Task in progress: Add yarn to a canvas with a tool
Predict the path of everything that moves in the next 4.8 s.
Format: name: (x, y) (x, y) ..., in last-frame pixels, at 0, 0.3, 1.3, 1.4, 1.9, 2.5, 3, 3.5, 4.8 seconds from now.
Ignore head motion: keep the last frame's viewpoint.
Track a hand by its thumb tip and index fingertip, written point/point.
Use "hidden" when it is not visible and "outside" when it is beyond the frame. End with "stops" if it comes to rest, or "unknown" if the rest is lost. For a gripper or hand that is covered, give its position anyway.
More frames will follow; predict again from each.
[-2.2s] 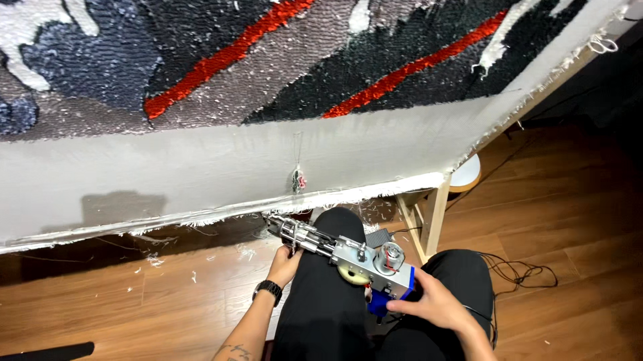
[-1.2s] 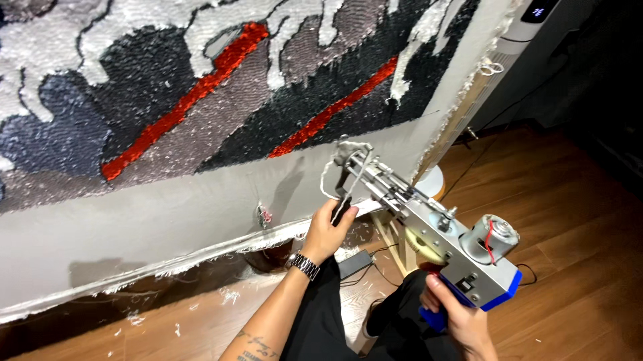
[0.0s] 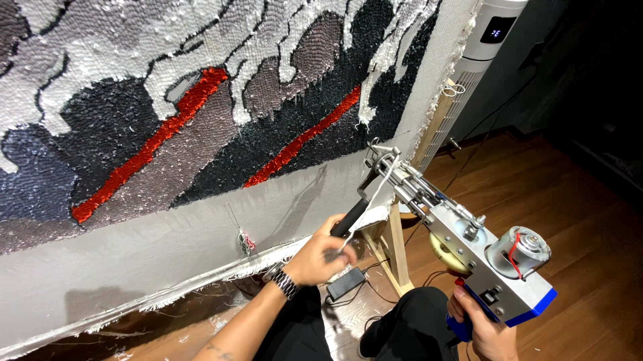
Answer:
silver and blue tufting gun: (462, 237) (460, 234) (477, 232) (479, 233) (479, 234) (477, 234) (463, 230) (425, 226) (387, 246)
white yarn strand: (369, 206) (372, 183) (381, 196) (380, 195) (378, 203) (373, 205) (373, 203) hidden (359, 204)
left hand: (345, 262)/(352, 267) (368, 208)/(374, 222) (366, 243)/(369, 255) (365, 244)/(366, 257) (352, 258)/(326, 262) (342, 259)/(329, 256) (360, 256)/(365, 254) (413, 327)/(417, 289) (344, 329)/(348, 328)
right hand: (456, 287)/(459, 287) (453, 284)/(455, 278) (465, 285)/(475, 293) (466, 285)/(468, 289) (473, 291)/(481, 292) (474, 291)/(488, 295) (457, 286)/(464, 284) (416, 294)/(426, 281) (373, 225)/(384, 192)

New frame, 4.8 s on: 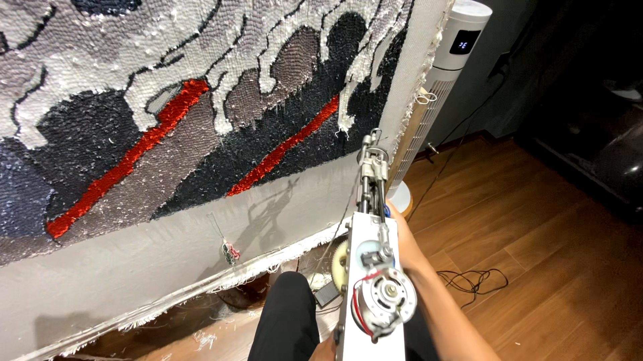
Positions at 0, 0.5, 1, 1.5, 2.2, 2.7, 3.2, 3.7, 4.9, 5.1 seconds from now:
silver and blue tufting gun: (374, 253) (325, 262) (296, 251) (359, 247) (365, 219) (368, 216) (374, 208) (381, 201) (387, 210) (386, 211)
white yarn strand: (345, 213) (318, 192) (305, 178) (318, 194) (334, 212) (337, 221) (340, 231) (343, 241) (343, 222) (340, 222)
left hand: (334, 339)/(338, 337) (352, 330)/(300, 309) (327, 314)/(323, 315) (383, 337)/(354, 277) (375, 298)/(368, 272) (384, 308)/(372, 272) (388, 305)/(372, 266) (385, 293)/(372, 264) (402, 295)/(385, 271) (399, 292)/(382, 268)
right hand: (360, 233)/(369, 200) (370, 194)/(394, 200) (363, 196)/(382, 208) (379, 173)/(390, 192) (380, 154)/(396, 167) (380, 162)/(392, 162) (388, 160)/(402, 163) (403, 157)/(413, 159) (389, 159)/(403, 161) (387, 157)/(401, 159)

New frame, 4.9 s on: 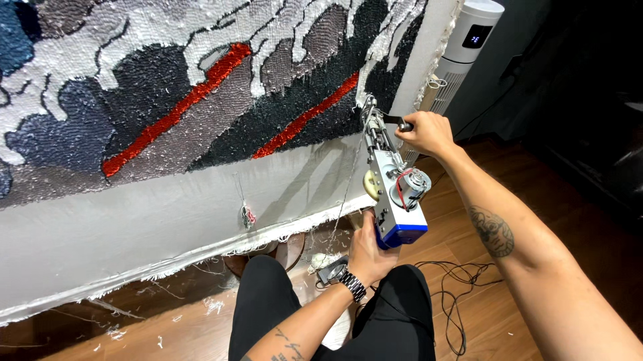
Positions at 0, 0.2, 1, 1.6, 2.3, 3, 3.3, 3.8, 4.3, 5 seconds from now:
silver and blue tufting gun: (390, 176) (389, 177) (390, 176) (394, 176) (371, 167) (362, 164) (361, 165) (364, 163) (359, 160) (355, 162)
white yarn strand: (349, 186) (346, 185) (348, 183) (346, 181) (342, 173) hidden hidden hidden hidden hidden
left hand: (398, 244)/(384, 225) (395, 243)/(382, 223) (394, 240)/(380, 221) (401, 243)/(388, 222) (388, 230)/(377, 205) (371, 231)/(366, 208) (377, 228)/(370, 211) (391, 229)/(346, 196) (382, 225)/(341, 193) (367, 226)/(342, 209)
right hand: (395, 134)/(408, 137) (393, 133)/(406, 135) (391, 130)/(404, 134) (389, 129)/(405, 133) (379, 122)/(392, 124) (379, 120)/(391, 121) (379, 120)/(389, 120) (383, 120)/(391, 121) stops

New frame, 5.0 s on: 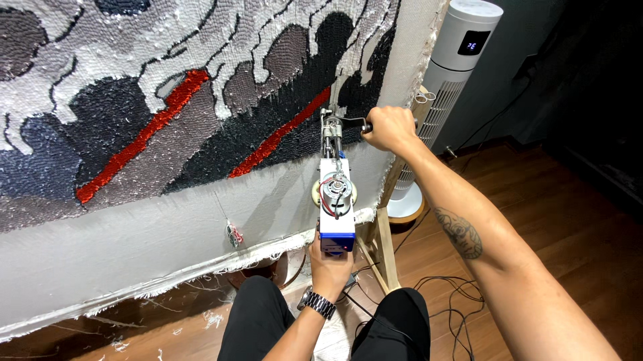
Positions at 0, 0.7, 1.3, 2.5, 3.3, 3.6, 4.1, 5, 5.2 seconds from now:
silver and blue tufting gun: (336, 180) (335, 177) (337, 173) (340, 167) (341, 162) (343, 160) (343, 157) (344, 154) (344, 151)
white yarn strand: hidden hidden hidden (322, 136) hidden hidden hidden hidden (322, 119)
left hand: (349, 248)/(323, 229) (339, 247)/(325, 222) (341, 241)/(323, 215) (344, 239)/(326, 212) (346, 234)/(324, 209) (351, 230)/(337, 209) (351, 228)/(332, 206) (350, 226)/(339, 207) (352, 227)/(339, 205)
right hand: (366, 133)/(376, 134) (366, 131)/(371, 130) (367, 125)/(374, 128) (368, 119)/(375, 120) (369, 114)/(375, 114) (370, 110)/(377, 111) (371, 110)/(378, 110) (375, 102)/(380, 103) (373, 101)/(380, 103)

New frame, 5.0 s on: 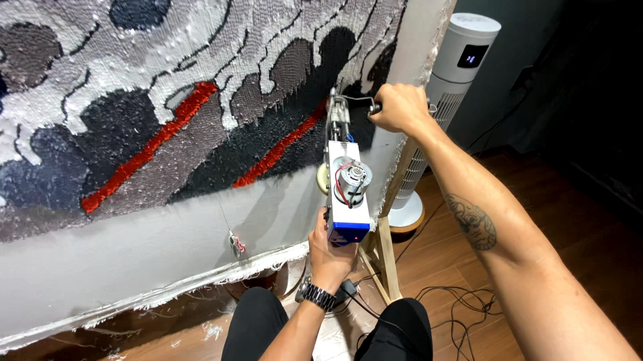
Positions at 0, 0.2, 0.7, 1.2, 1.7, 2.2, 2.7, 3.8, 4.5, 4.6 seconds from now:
silver and blue tufting gun: (346, 163) (346, 161) (346, 162) (344, 169) (335, 207) (332, 209) (332, 215) (322, 224) (315, 225) (314, 225)
left hand: (352, 235)/(341, 217) (354, 236)/(341, 214) (354, 237)/(340, 214) (354, 247)/(340, 219) (342, 268)/(336, 253) (343, 276)/(337, 270) (343, 281)/(330, 265) (328, 283)/(316, 290) (314, 286)/(303, 279) (310, 287)/(297, 280)
right hand: (375, 113)/(380, 114) (373, 112)/(380, 114) (372, 112)/(380, 113) (378, 116)/(386, 120) (380, 134)/(387, 142) (356, 112)/(354, 115) (346, 113)/(345, 116) (347, 104)/(345, 105) (350, 134)/(350, 141) (351, 138)/(351, 142)

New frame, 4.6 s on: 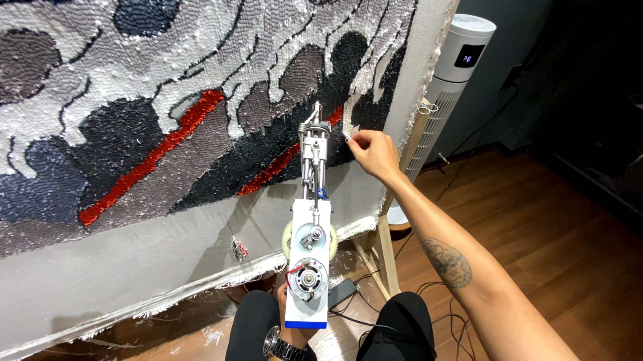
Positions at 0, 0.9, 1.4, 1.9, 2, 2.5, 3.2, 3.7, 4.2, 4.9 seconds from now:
left hand: (308, 290)/(294, 283) (317, 335)/(292, 319) (298, 289)/(291, 281) (314, 297)/(290, 281) (314, 296)/(291, 281) (311, 295)/(290, 282) (314, 299)/(288, 283) (315, 304)/(286, 287) (316, 302)/(291, 284) (315, 295)/(306, 286)
right hand: (349, 140)/(349, 144) (347, 172)/(347, 171) (352, 146)/(352, 150) (341, 138)/(344, 149) (345, 143)/(345, 152) (347, 133)/(348, 144) (353, 142)/(350, 147) (351, 141)/(350, 147) (352, 132)/(351, 129) (358, 127)/(358, 125)

